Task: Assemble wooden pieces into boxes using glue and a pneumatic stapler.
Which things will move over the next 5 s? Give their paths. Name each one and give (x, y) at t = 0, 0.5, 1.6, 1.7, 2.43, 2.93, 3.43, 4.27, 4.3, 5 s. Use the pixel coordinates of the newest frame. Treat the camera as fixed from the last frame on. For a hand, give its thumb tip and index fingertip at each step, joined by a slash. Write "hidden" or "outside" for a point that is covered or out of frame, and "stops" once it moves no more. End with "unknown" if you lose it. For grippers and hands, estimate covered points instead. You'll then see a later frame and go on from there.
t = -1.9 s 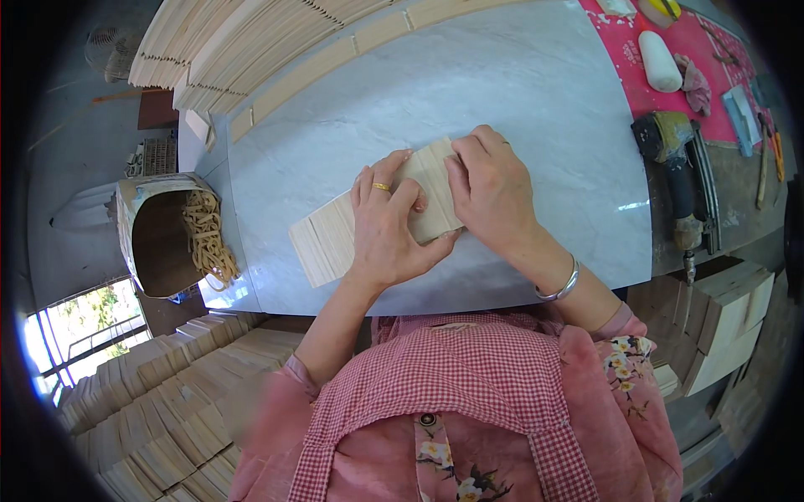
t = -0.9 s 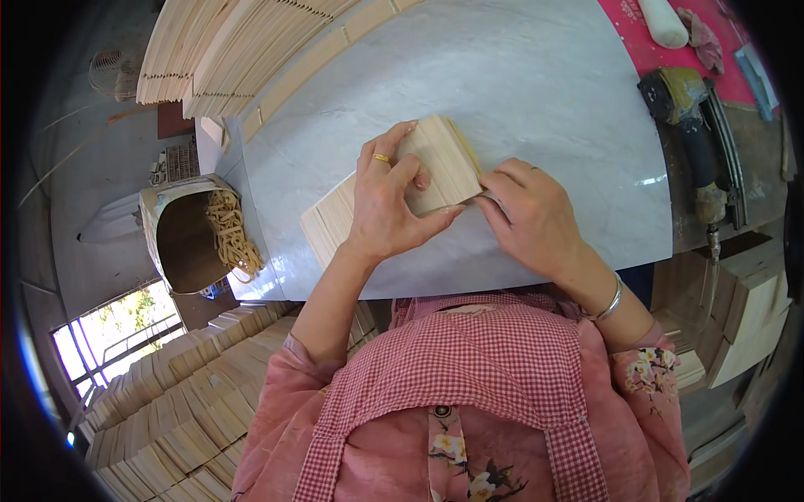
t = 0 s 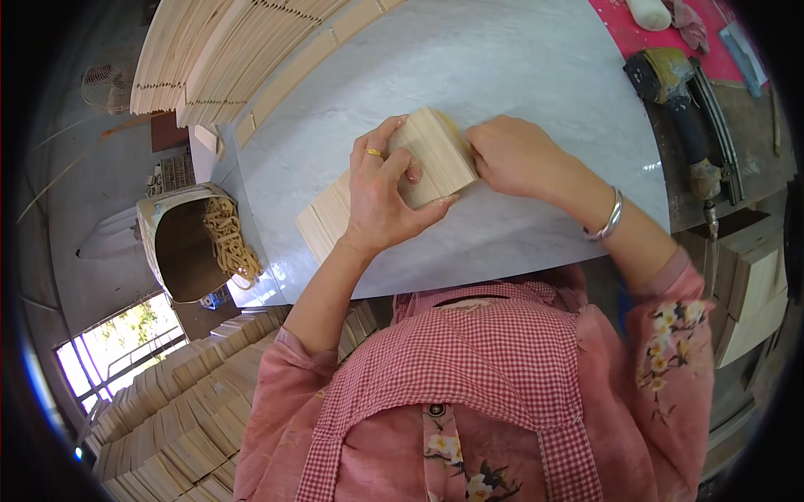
yellow pneumatic stapler: (680, 113) (680, 113) (680, 113) (680, 113) (684, 99) (567, 195) (558, 202) (530, 139) (528, 137) (490, 83)
left hand: (442, 199)/(407, 184) (442, 201)/(411, 186) (457, 182)/(424, 173) (453, 182)/(421, 173) (462, 166)/(437, 151) (467, 171)/(444, 144) (468, 172)/(443, 146) (467, 173)/(439, 142) (465, 171)/(436, 140) (471, 172)/(434, 137)
right hand: (487, 158)/(489, 159) (457, 120)/(458, 122) (524, 171)/(522, 146) (606, 136)/(614, 99) (679, 132)/(690, 122) (550, 235)/(566, 216) (536, 237)/(556, 229) (509, 180)/(535, 166) (507, 177)/(534, 162) (474, 121)/(506, 102)

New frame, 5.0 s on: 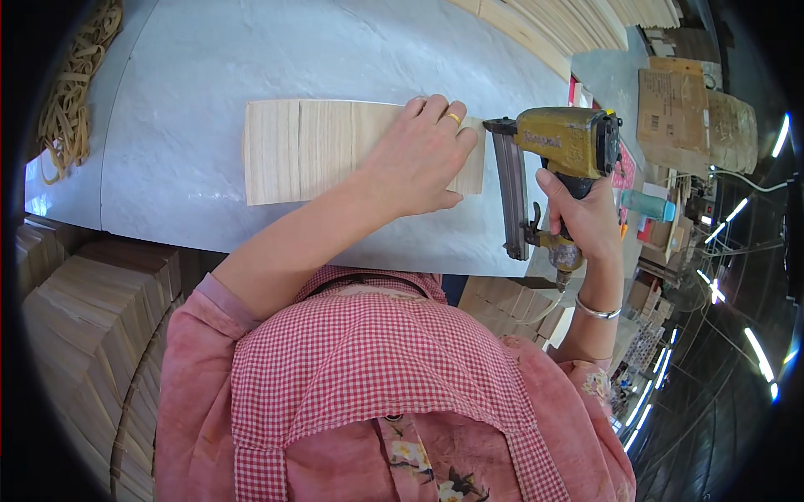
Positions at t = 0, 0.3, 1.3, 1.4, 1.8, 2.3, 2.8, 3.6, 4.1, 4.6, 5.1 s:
wooden box with base panel: (362, 151) (358, 153) (397, 131) (397, 131) (397, 132) (389, 133) (396, 130) (371, 122) (368, 140) (376, 141) (393, 146)
yellow pneumatic stapler: (557, 163) (557, 168) (528, 221) (528, 221) (517, 233) (432, 238) (435, 236) (408, 190) (433, 134) (434, 107) (537, 116)
left hand: (454, 180)/(456, 138) (413, 187)/(433, 117) (332, 173)/(339, 95) (333, 173)/(340, 94) (325, 188)/(332, 104) (329, 184)/(340, 105) (333, 184)/(338, 93) (337, 183)/(320, 80) (344, 173)/(299, 85) (344, 164)/(297, 87) (380, 174)/(370, 116)
right hand: (541, 175)/(548, 174) (543, 176)/(550, 177) (511, 231)/(520, 225) (510, 230)/(520, 224) (491, 241)/(503, 231) (418, 263)/(436, 227) (418, 270)/(435, 229) (403, 226)/(423, 185) (421, 178)/(446, 141) (426, 140)/(452, 114) (521, 138)/(536, 126)

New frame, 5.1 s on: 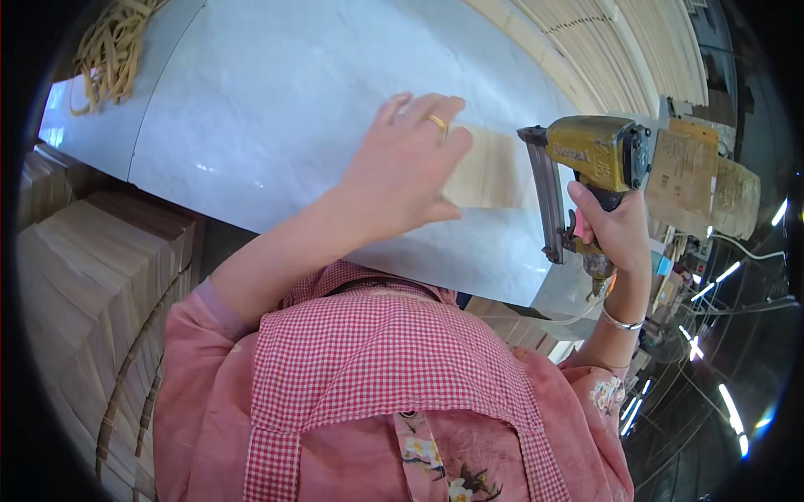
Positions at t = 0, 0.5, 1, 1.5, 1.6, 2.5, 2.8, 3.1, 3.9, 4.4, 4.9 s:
wooden box with base panel: (459, 169) (459, 165) (456, 163) (455, 153) (450, 150) (464, 155) (481, 152) (449, 123) (442, 114) (436, 99) (440, 97)
yellow pneumatic stapler: (588, 173) (575, 175) (571, 182) (575, 244) (567, 256) (570, 267) stops
left hand: (443, 192)/(452, 139) (458, 194)/(473, 154) (458, 191)/(475, 154) (353, 145)/(351, 114) (352, 143)/(352, 124) (337, 149)/(353, 116) (340, 86)/(354, 70) (364, 46)/(357, 73) (390, 16)/(362, 42) (345, 20)/(328, 47) (357, 28)/(328, 58)
right hand: (570, 188)/(581, 179) (561, 193)/(569, 187) (559, 202)/(565, 200) (565, 264)/(580, 259) (559, 265)/(575, 262) (514, 192)/(533, 173) (569, 181)/(553, 196) (550, 126)/(527, 142) (542, 116)/(521, 134) (526, 128)/(503, 138) (525, 135)/(499, 144)

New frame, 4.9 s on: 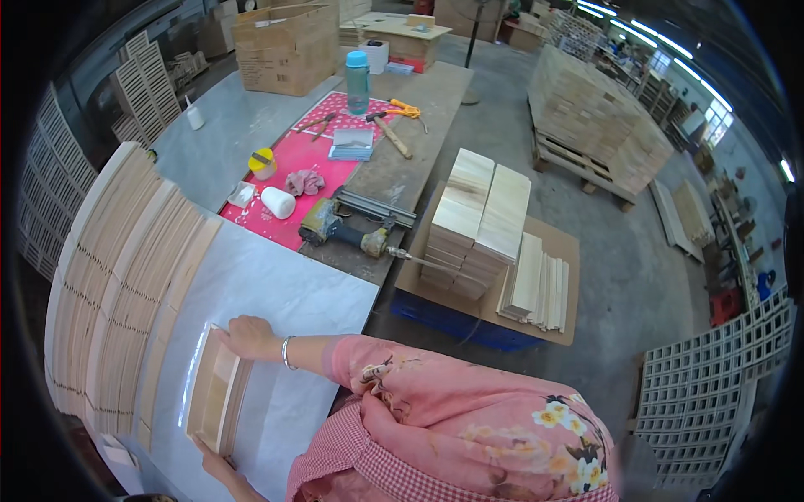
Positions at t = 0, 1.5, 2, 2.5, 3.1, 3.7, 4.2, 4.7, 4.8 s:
wooden box with base panel: (219, 389) (247, 462) outside outside hidden hidden hidden hidden hidden
grooved wooden strip that folds into a frame: (163, 320) (163, 320) (163, 320) (163, 320) (163, 320) (169, 339) (210, 346) (191, 331) (179, 346)
left hand: (193, 436)/(217, 444) (277, 496)/(270, 489) outside outside outside outside (163, 444)/(150, 424) (209, 481)/(209, 485) (224, 480)/(223, 485)
right hand: (221, 332)/(240, 339) (246, 412)/(245, 401) outside/(305, 501) (342, 495)/(328, 490) (231, 342)/(227, 333) (204, 263)/(197, 261) (278, 276)/(262, 271) (250, 290)/(247, 285) (241, 310)/(231, 303)

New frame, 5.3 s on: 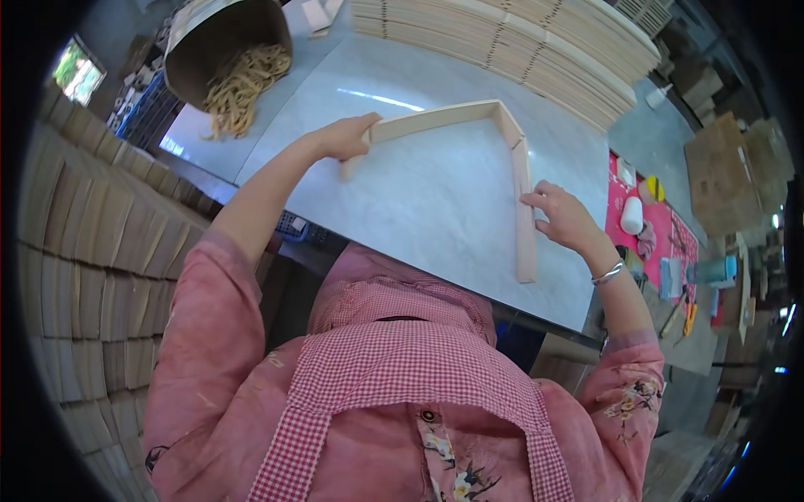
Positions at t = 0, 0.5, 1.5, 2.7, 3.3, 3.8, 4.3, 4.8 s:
grooved wooden strip that folds into a frame: (496, 110) (446, 165) (449, 172) (454, 181) (480, 210) (476, 203) (474, 192) (474, 192)
tan rubber band: hidden hidden hidden hidden hidden hidden (425, 101) (447, 228)
left hand: (358, 146)/(379, 127) (393, 142)/(386, 134) (367, 205)/(377, 141) (376, 207)/(390, 140) (316, 132)/(315, 106) (280, 82)/(271, 93) (448, 71)/(424, 88) (405, 261)/(387, 218)
right hand: (541, 220)/(526, 197) (433, 198)/(451, 193) (513, 209)/(543, 164) (527, 230)/(540, 175) (537, 262)/(560, 207) (541, 260)/(562, 205) (535, 215)/(556, 171) (480, 289)/(500, 272)

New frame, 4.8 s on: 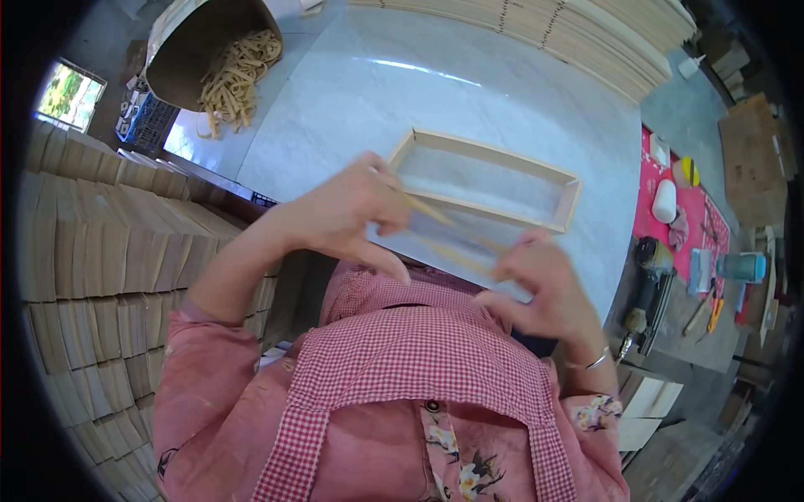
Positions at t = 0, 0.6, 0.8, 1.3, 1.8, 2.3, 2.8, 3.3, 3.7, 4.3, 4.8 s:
grooved wooden strip that folds into a frame: (482, 179) (482, 179) (473, 187) (471, 187) (476, 184) (473, 180) (476, 169) (475, 169) (470, 170) (473, 169) (480, 163)
tan rubber band: (446, 232) (481, 170) (476, 185) (464, 224) (467, 215) (478, 150) (469, 195) (467, 200) (464, 204) (467, 202) (463, 192)
left hand: (398, 274)/(375, 230) (365, 207)/(380, 152) (380, 204)/(383, 165) (385, 201)/(380, 190) (373, 179)/(384, 175) (372, 142)/(384, 138) (376, 180)/(374, 119) (390, 185)/(400, 118) (382, 190)/(395, 124) (388, 196)/(393, 125) (389, 184)/(393, 116)
right hand: (481, 303)/(503, 284) (557, 247)/(586, 221) (552, 246)/(576, 232) (548, 240)/(560, 256) (565, 211)/(567, 190) (579, 185)/(577, 175) (557, 232)/(576, 180) (547, 234)/(563, 166) (546, 230)/(562, 163) (550, 225)/(561, 158) (535, 216)/(554, 164)

